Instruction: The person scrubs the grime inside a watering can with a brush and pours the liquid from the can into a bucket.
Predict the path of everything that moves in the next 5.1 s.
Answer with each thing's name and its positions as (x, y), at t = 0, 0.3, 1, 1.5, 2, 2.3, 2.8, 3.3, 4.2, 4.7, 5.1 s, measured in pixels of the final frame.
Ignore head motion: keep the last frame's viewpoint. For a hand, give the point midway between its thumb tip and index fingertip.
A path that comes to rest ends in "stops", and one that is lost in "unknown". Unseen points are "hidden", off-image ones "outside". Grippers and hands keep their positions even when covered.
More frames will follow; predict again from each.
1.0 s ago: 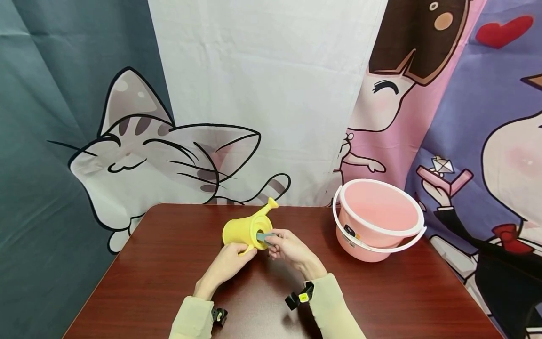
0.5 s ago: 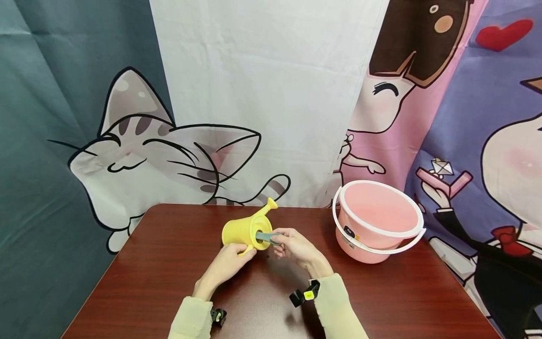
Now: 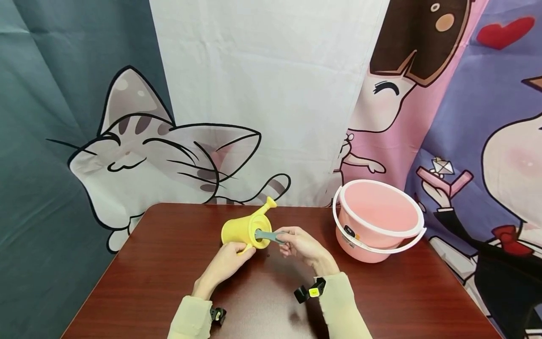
right hand: (273, 239) (269, 241) (263, 242) (268, 240) (271, 241) (266, 240) (262, 243) (263, 244) (271, 243) (267, 237) (261, 238)

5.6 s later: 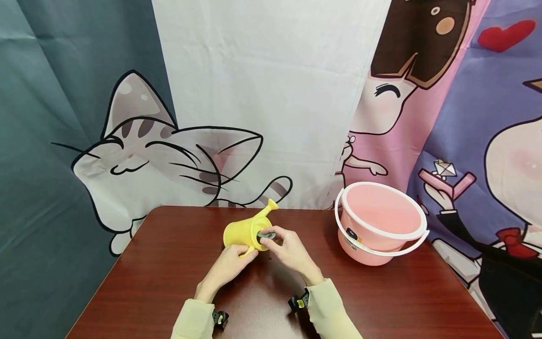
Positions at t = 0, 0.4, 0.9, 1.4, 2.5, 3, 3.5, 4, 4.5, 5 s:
right hand: (260, 239) (263, 242) (265, 241) (263, 243) (268, 247) (263, 245) (268, 244) stops

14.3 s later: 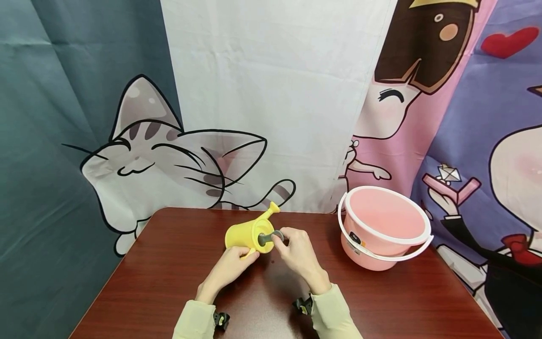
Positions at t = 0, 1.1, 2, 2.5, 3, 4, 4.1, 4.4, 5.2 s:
gray-green scrub brush: (266, 238) (268, 236) (280, 230) (296, 223) (295, 227) (289, 238) stops
left hand: (250, 262) (248, 258) (246, 256) (245, 257) (246, 257) (246, 257) (246, 256) (244, 255) (239, 253)
right hand: (276, 243) (279, 243) (295, 236) (301, 229) (297, 232) (293, 257) (293, 258) (296, 251) (332, 221)

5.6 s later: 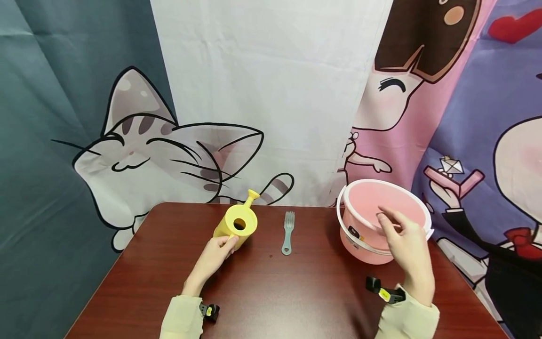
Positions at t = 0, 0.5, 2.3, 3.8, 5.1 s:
yellow watering can: (236, 225) (234, 225) (226, 228) (267, 190) (359, 175)
left hand: (233, 247) (230, 246) (223, 242) (265, 208) (364, 197)
right hand: (379, 212) (409, 206) unknown

